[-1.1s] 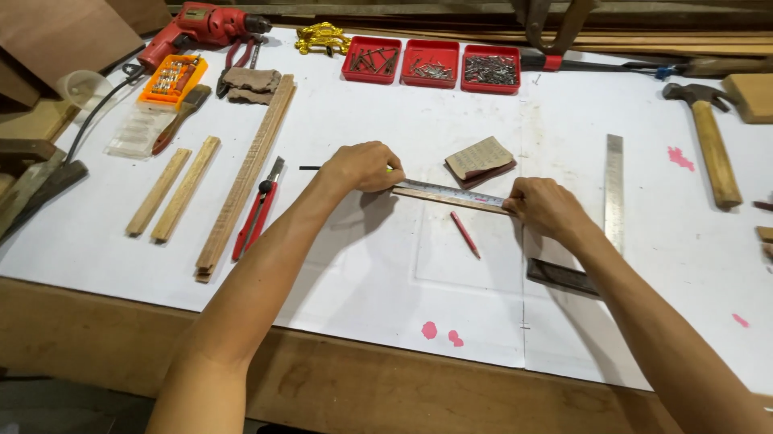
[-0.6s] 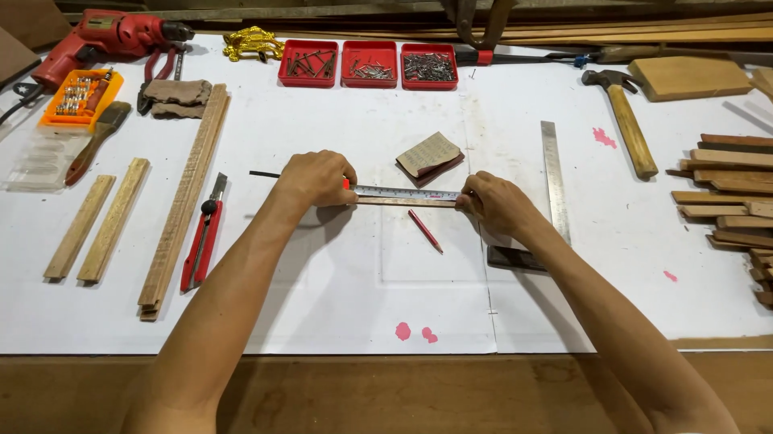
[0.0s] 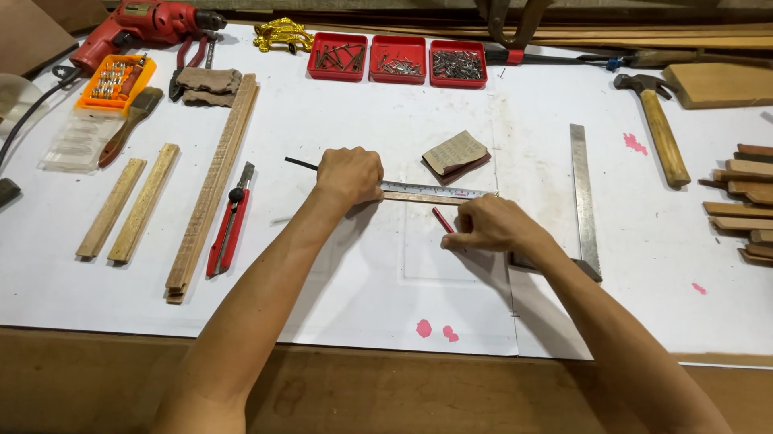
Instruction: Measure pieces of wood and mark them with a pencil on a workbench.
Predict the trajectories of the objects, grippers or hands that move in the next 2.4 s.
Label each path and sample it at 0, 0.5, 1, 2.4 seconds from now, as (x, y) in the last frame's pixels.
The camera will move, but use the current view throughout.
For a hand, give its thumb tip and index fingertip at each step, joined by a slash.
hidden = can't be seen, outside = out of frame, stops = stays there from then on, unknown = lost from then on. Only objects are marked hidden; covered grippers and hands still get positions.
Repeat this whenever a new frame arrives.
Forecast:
red pencil: (444, 223) (435, 233) (455, 188) (432, 219)
right hand: (447, 243)/(475, 236) (438, 254)/(453, 244) (439, 198)/(446, 197) (432, 203)/(446, 196)

